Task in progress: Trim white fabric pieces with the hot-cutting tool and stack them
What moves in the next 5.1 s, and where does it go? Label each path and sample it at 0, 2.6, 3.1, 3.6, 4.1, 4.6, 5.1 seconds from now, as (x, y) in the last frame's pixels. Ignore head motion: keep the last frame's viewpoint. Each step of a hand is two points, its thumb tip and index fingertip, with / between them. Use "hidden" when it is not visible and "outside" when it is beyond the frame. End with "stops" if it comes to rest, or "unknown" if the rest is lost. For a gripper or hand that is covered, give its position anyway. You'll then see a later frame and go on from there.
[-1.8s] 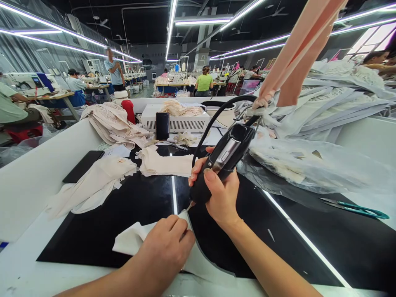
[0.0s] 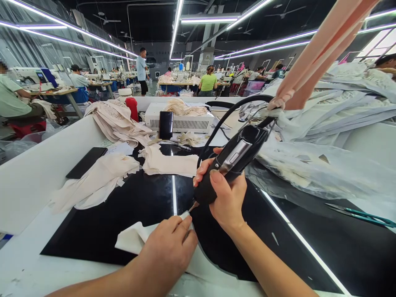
black hot-cutting tool: (230, 162) hidden hidden hidden (239, 165) (238, 167) (238, 168)
white fabric piece: (178, 243) hidden hidden (153, 231) (154, 238) stops

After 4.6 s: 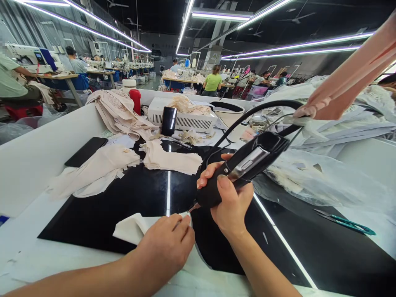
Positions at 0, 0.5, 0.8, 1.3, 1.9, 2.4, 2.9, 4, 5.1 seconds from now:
black hot-cutting tool: (243, 168) (242, 169) (238, 169) (234, 171) (301, 188) (317, 206) (318, 217) (319, 210) (316, 214)
white fabric piece: (150, 230) (151, 230) (151, 230) (150, 230) (160, 226) (150, 216) stops
left hand: (182, 231)/(188, 229) (180, 230)/(187, 231) (183, 232)/(187, 229) (182, 232)/(187, 232) (171, 210)/(176, 207) (200, 248)/(203, 245) (197, 248)/(197, 248) (194, 247)/(194, 250) (185, 252)/(191, 248)
right hand: (213, 170)/(221, 159) (212, 171)/(220, 159) (210, 171)/(217, 160) (208, 171)/(216, 161) (255, 190)/(256, 173) (270, 208)/(267, 185) (270, 220)/(267, 194) (266, 209)/(266, 188) (265, 215)/(266, 191)

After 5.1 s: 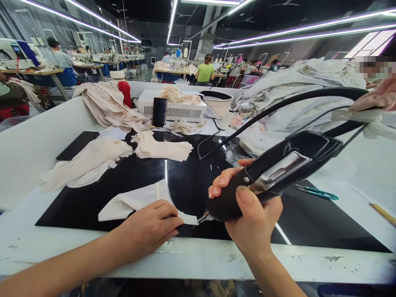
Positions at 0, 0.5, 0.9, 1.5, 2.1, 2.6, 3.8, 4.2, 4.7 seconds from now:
black hot-cutting tool: (275, 174) (247, 162) (244, 164) (257, 168) (253, 173) (265, 175) (262, 160) (271, 162) (271, 163)
white fabric piece: (144, 201) (143, 202) (143, 202) (143, 202) (142, 201) (142, 201) (138, 205) (140, 208) (152, 199)
left hand: (177, 227)/(183, 224) (179, 228)/(183, 226) (179, 228)/(184, 225) (178, 226)/(183, 226) (179, 226)/(182, 226) (178, 227)/(182, 226) (179, 210)/(187, 207) (198, 221)/(203, 217) (188, 213)/(188, 216)
right hand: (235, 180)/(240, 163) (215, 168)/(221, 156) (208, 168)/(218, 157) (220, 171)/(229, 158) (216, 179)/(221, 163) (228, 180)/(233, 165) (231, 158)/(239, 159) (237, 163)/(242, 164) (236, 165)/(245, 164)

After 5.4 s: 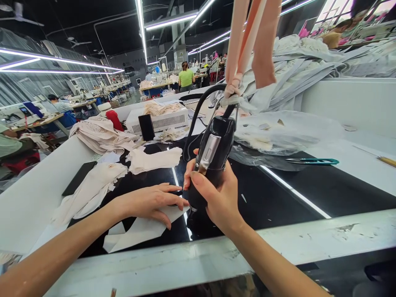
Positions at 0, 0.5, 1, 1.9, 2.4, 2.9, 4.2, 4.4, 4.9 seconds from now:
black hot-cutting tool: (210, 160) (202, 160) (201, 162) (193, 166) (197, 165) (200, 163) (204, 162) (192, 149) (173, 147)
white fabric piece: (144, 229) (143, 230) (144, 231) (144, 232) (146, 232) (160, 224) (166, 228) stops
left hand: (172, 229)/(185, 213) (172, 232)/(180, 217) (175, 234)/(185, 216) (170, 239)/(191, 215) (171, 224)/(176, 208) (157, 217)/(163, 221) (163, 212)/(167, 209) (163, 211)/(166, 210) (163, 213)/(165, 212)
right hand: (185, 169)/(193, 166) (178, 168)/(186, 165) (174, 174)/(183, 167) (166, 180)/(175, 170) (169, 177)/(180, 171) (174, 174)/(184, 162) (181, 170)/(193, 157) (169, 157)/(183, 148) (152, 155)/(167, 146)

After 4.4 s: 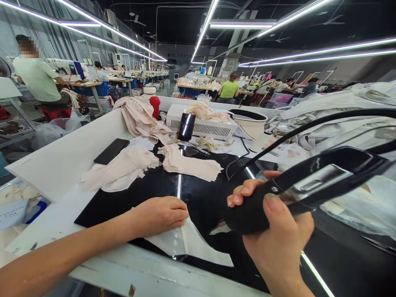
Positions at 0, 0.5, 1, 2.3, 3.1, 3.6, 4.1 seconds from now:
black hot-cutting tool: (300, 189) (245, 167) (242, 168) (264, 185) (265, 192) (325, 221) (322, 222)
white fabric piece: (183, 239) (181, 239) (180, 239) (183, 240) (181, 242) (172, 227) (165, 220)
left hand: (184, 221)/(185, 220) (183, 222)/(183, 222) (182, 222)/(182, 223) (183, 231)/(185, 231) (183, 236)/(187, 235) (192, 237)/(195, 238) (190, 245)/(191, 248)
right hand: (258, 184)/(264, 176) (215, 166)/(228, 161) (211, 168)/(223, 162) (225, 181)/(239, 173) (222, 187)/(236, 178) (265, 211)/(273, 196) (260, 213)/(268, 198)

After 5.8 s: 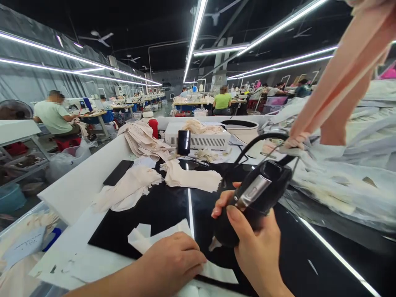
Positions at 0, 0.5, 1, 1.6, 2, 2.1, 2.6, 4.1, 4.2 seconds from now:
black hot-cutting tool: (254, 200) (310, 174) stops
white fabric piece: (176, 243) (184, 251) (176, 204) (191, 176) (191, 180) (190, 179) (194, 180) stops
left hand: (203, 263)/(205, 267) (194, 238)/(191, 241) (186, 177)/(191, 173) (180, 160)/(178, 160) (180, 168)/(177, 165) (178, 168)/(175, 165) (185, 175)/(188, 169) (183, 179)/(183, 170) (183, 179)/(183, 170)
right hand: (222, 198)/(231, 191) (255, 220)/(269, 212) (179, 232)/(171, 225) (206, 166)/(207, 167) (204, 169)/(207, 164) (206, 171)/(205, 169) (207, 184)/(203, 178) (206, 171)/(208, 169) (205, 170)/(206, 167)

